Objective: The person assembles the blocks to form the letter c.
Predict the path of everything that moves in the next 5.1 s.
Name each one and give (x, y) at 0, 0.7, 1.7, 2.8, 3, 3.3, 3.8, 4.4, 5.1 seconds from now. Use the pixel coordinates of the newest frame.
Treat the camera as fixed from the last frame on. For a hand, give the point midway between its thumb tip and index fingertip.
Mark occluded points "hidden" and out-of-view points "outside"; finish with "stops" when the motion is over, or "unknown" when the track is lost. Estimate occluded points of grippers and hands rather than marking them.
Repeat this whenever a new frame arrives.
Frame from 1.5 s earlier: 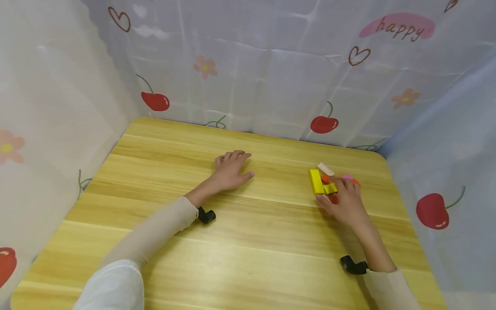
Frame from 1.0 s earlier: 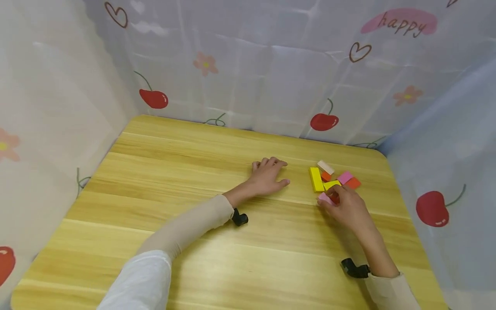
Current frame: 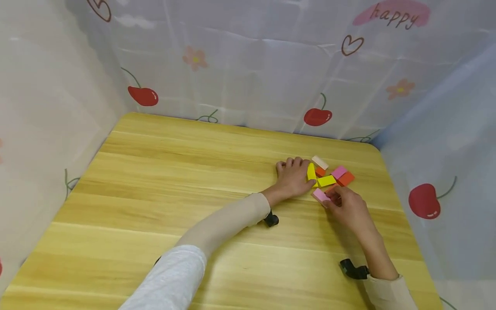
long yellow block: (312, 173) (309, 174) (278, 173) (236, 168) (230, 168) (223, 169) (217, 170) (214, 171) (212, 173)
light pink block: (321, 195) (319, 196) (306, 191) (284, 176) (282, 175) (280, 173) (277, 168) (267, 164) (255, 158)
left hand: (314, 172) (313, 171) (282, 169) (240, 165) (234, 164) (227, 165) (221, 166) (217, 168) (215, 170)
right hand: (327, 200) (326, 199) (312, 191) (290, 177) (288, 175) (286, 172) (283, 168) (273, 162) (261, 156)

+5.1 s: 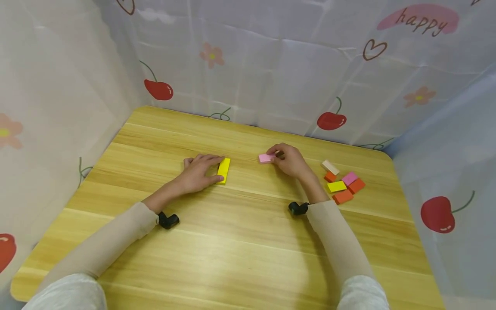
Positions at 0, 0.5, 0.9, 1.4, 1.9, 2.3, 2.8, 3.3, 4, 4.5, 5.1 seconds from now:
light pink block: (267, 158) (258, 156) (250, 155) (244, 153) (239, 154) (236, 154) stops
right hand: (272, 157) (263, 154) (256, 152) (249, 152) (245, 150) (242, 150) (238, 150) (238, 150) (242, 147) (274, 156) (322, 164)

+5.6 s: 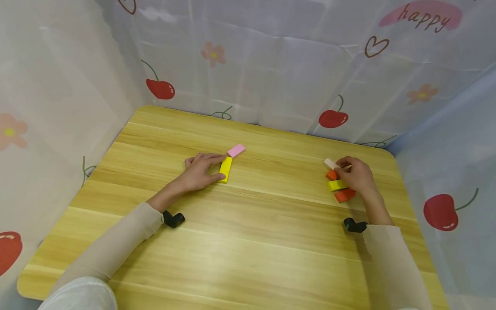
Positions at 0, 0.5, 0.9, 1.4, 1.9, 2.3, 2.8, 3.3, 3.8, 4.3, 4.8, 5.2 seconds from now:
plain wooden block: (332, 165) (331, 164) (329, 162) (324, 160) (315, 157) (308, 154) (298, 152) (288, 150) (278, 149) (271, 148) (265, 147) (260, 147)
right hand: (338, 167) (337, 165) (334, 162) (330, 160) (322, 157) (315, 155) (305, 152) (295, 149) (286, 148) (278, 147) (272, 146) (267, 146)

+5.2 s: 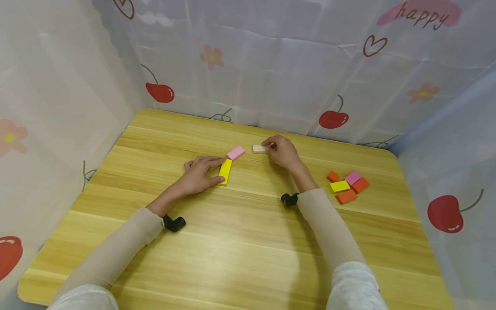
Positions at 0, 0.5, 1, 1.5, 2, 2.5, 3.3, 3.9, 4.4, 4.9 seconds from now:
right hand: (267, 147) (262, 146) (259, 146) (258, 146) (258, 146) (259, 143) (315, 171) (345, 185) (345, 185) (340, 185)

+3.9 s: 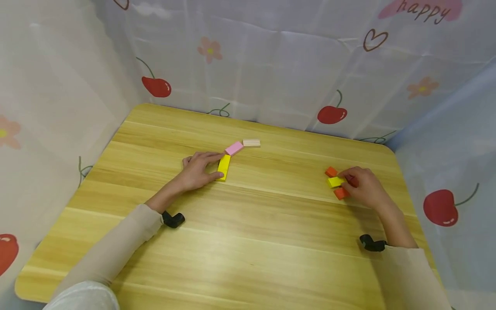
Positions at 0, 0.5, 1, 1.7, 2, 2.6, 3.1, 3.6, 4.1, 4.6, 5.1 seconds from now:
short yellow block: (336, 182) (336, 182) (332, 181) (318, 176) (312, 172) (303, 164) (295, 158) (288, 154) (282, 151) (276, 148) (272, 146)
right hand: (344, 181) (344, 181) (338, 181) (325, 176) (319, 173) (310, 165) (302, 159) (295, 155) (289, 151) (282, 149) (278, 147)

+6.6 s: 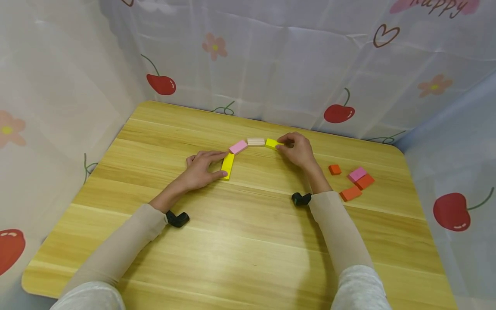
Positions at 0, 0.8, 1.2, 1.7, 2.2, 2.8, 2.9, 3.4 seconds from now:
orange rectangular block: (351, 193) (351, 193) (351, 193) (351, 194) (352, 195) (348, 197) (346, 197) (334, 199)
right hand: (280, 144) (286, 141) (296, 156) (330, 186) (357, 195) (353, 196) (350, 197) (338, 199)

